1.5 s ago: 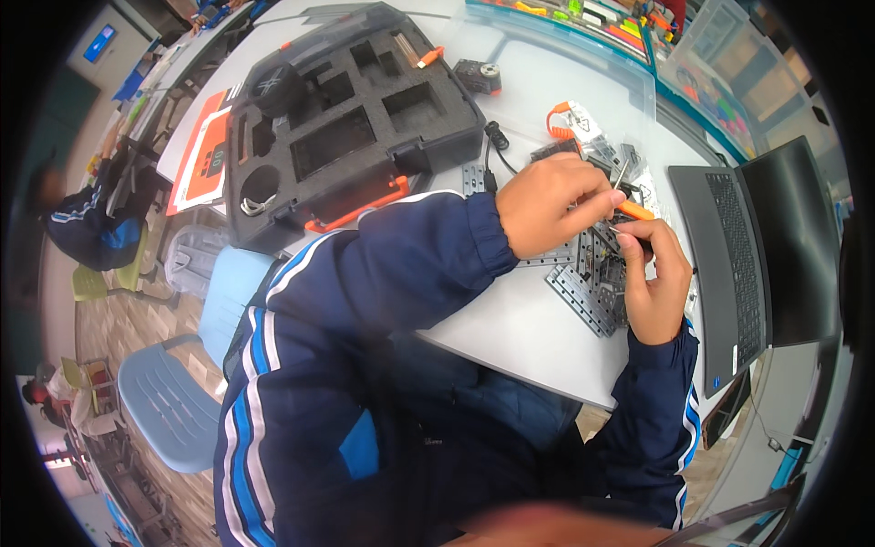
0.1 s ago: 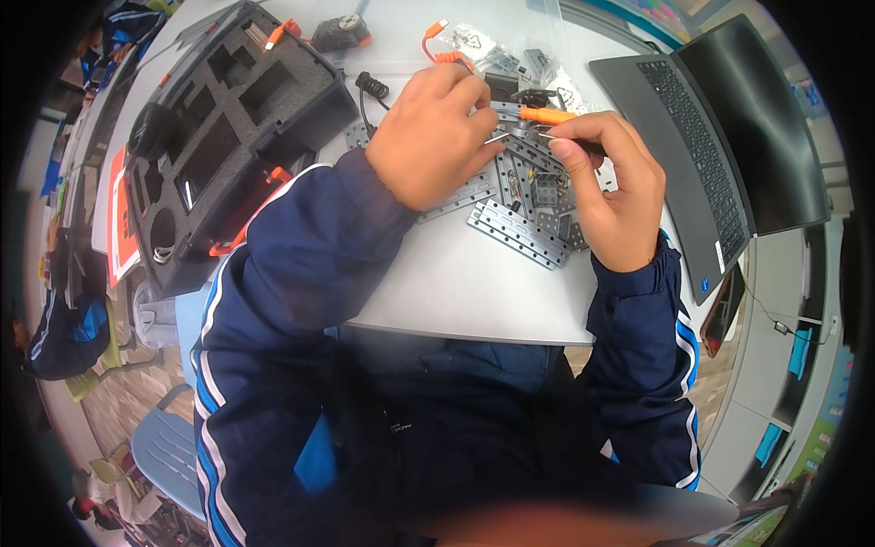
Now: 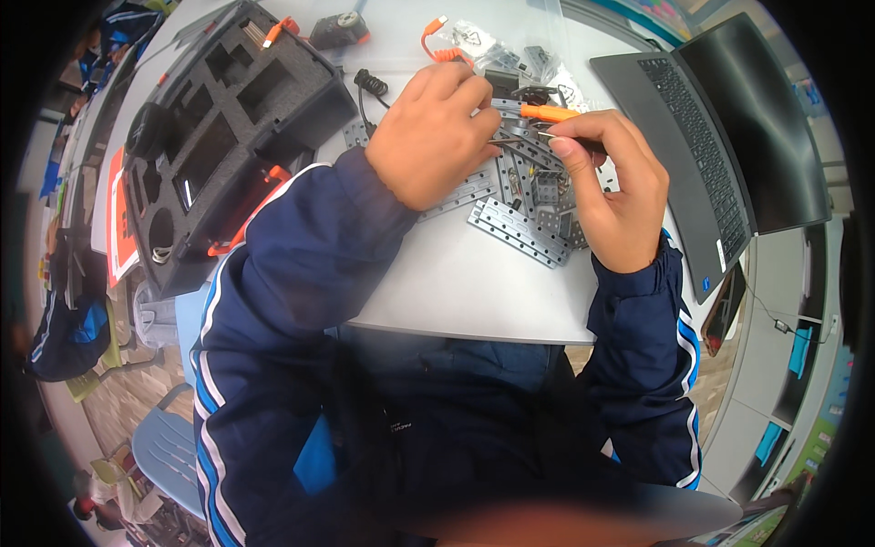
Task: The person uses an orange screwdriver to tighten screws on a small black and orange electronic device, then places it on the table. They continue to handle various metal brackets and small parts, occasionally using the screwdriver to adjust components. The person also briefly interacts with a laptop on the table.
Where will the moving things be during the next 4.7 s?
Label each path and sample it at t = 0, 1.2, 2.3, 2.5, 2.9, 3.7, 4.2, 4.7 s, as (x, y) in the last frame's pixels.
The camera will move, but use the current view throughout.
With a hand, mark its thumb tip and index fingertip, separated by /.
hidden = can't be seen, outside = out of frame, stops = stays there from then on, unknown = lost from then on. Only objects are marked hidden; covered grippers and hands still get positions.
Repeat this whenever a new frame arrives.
round gray metal hub with shaft: (489, 142) (524, 130) stops
left hand: (489, 151)/(484, 123) (519, 154)/(528, 109) (518, 149)/(528, 109) (517, 147)/(527, 107) (518, 148)/(529, 109) (522, 149)/(530, 110) (516, 148)/(531, 113) (515, 144)/(528, 107)

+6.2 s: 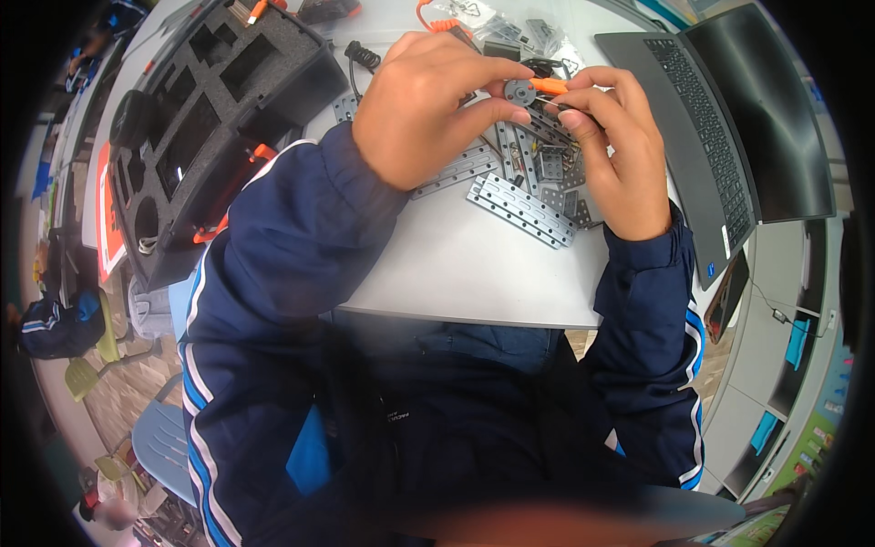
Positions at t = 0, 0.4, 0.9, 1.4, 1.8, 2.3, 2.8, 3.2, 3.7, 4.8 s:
right hand: (563, 113)/(562, 98) (564, 116)/(570, 99) (563, 110)/(566, 91) (563, 113)/(565, 98) (556, 114)/(552, 92) (561, 112)/(559, 93) (564, 121)/(574, 112) (562, 119)/(569, 107) stops

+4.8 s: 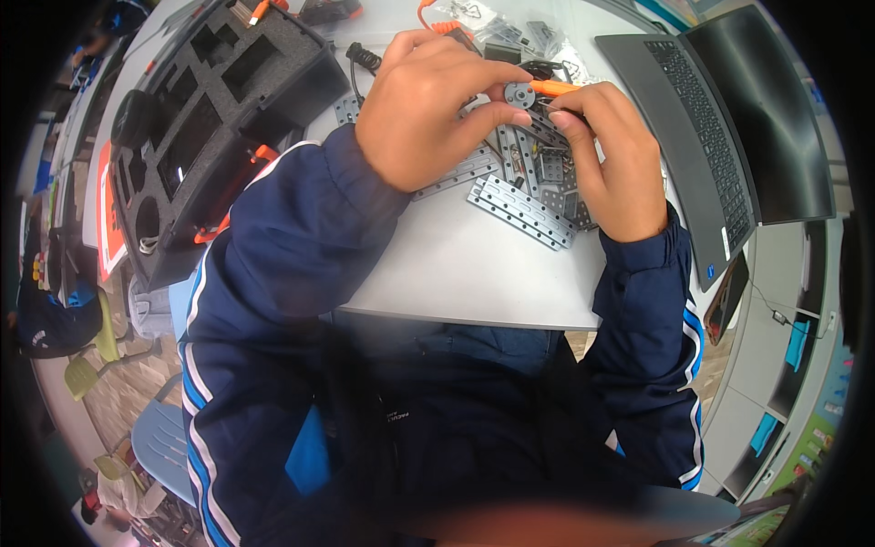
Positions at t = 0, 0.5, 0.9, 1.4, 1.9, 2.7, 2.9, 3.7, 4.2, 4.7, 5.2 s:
small black screwdriver: (571, 115) (566, 111) (575, 125) (567, 119) (558, 110) (659, 149) (648, 156) (635, 160) (635, 160) (633, 147) (593, 153)
round gray metal hub with shaft: (520, 96) (519, 96) (521, 101) (516, 98) (515, 97) (509, 97) (506, 96) (508, 97) (508, 112) hidden hidden
left hand: (515, 118)/(527, 80) (517, 120)/(528, 81) (516, 126)/(526, 85) (518, 121)/(519, 85) (516, 122)/(517, 86) (511, 121)/(518, 84) (501, 118)/(512, 82) (509, 121)/(516, 84) (498, 128)/(517, 96) (487, 137)/(513, 112) (511, 136)/(531, 112)
right hand: (560, 120)/(565, 109) (560, 118)/(561, 107) (561, 124)/(566, 117) (563, 122)/(565, 113) (564, 117)/(565, 106) (666, 149)/(664, 132) (645, 165)/(640, 151) (635, 168)/(630, 157) (636, 168)/(630, 155) (636, 144)/(629, 139) (561, 154)/(561, 139)

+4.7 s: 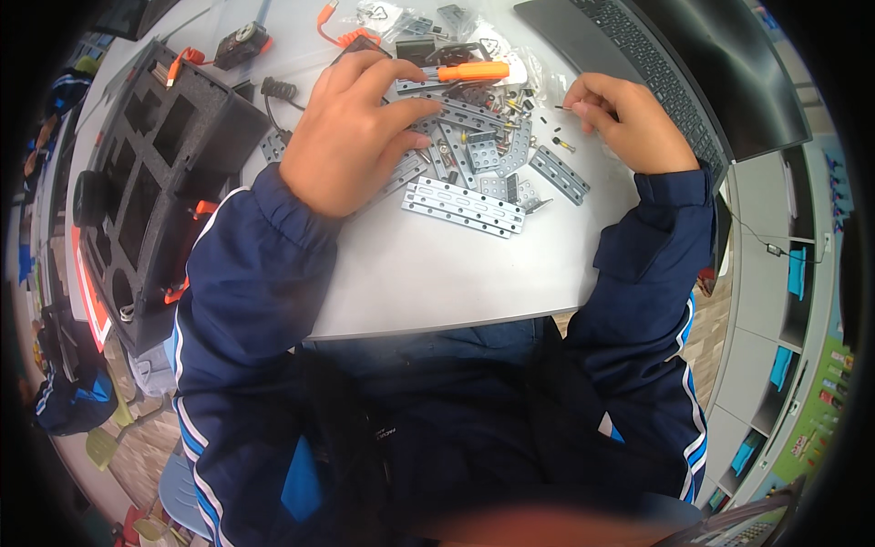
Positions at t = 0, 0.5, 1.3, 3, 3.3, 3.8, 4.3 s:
small black screwdriver: (577, 111) (527, 127) (515, 107) (479, 121) (584, 114) (588, 102) (579, 84)
left hand: (416, 137)/(434, 106) (433, 132)/(445, 103) (416, 111)/(423, 94) (442, 130)/(434, 118) (437, 123)/(429, 111) stops
right hand: (579, 107)/(570, 103) (492, 137)/(488, 121) (492, 114)/(494, 106) (495, 115)/(480, 99) (562, 115)/(566, 109) (572, 102)/(567, 95) (584, 100)/(595, 93)

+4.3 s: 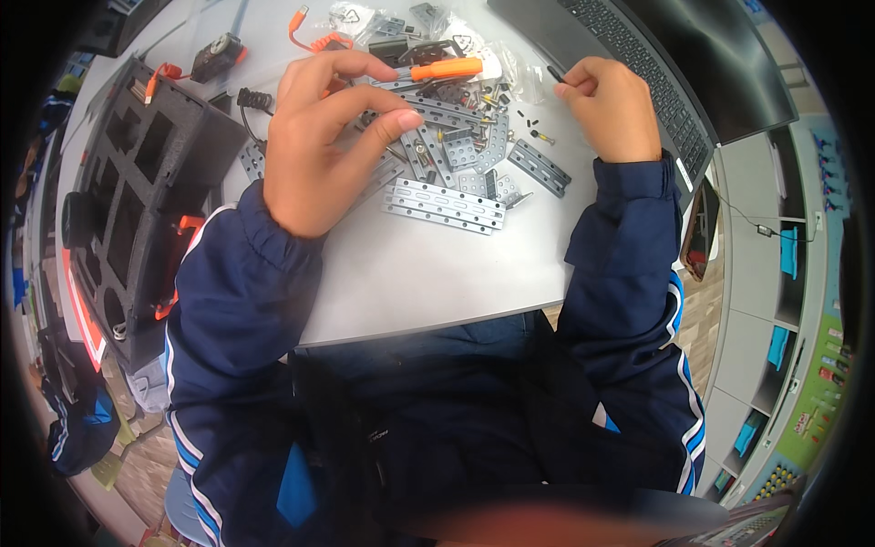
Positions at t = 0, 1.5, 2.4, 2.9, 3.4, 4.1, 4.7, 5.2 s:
small black screwdriver: (556, 75) (547, 96) stops
left hand: (407, 121)/(398, 109) (395, 114)/(387, 107) (393, 115)/(385, 108) (395, 116)/(387, 108) (397, 117)/(389, 109) (390, 117)/(380, 108) (391, 117)/(381, 105) (391, 118)/(385, 112)
right hand: (562, 91)/(573, 84) (576, 65)/(604, 75) (554, 63)/(588, 57) (550, 64)/(581, 51) (554, 60)/(594, 60) (545, 58)/(586, 64) (560, 65)/(597, 85) (562, 63)/(589, 88)

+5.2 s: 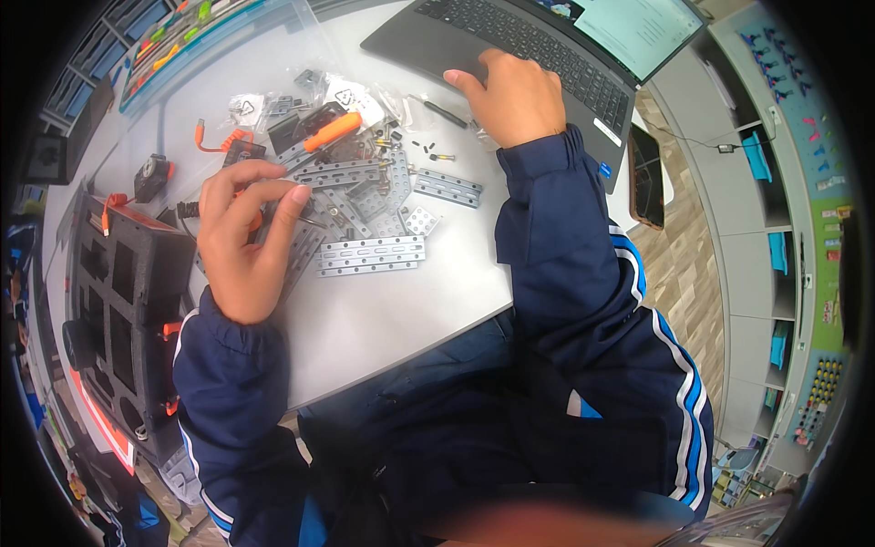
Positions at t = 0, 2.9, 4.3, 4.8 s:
left hand: (299, 194)/(292, 191) (301, 194)/(294, 190) (312, 201)/(306, 196) (313, 207)/(308, 200)
right hand: (446, 76)/(483, 88) (442, 88)/(479, 69) outside outside

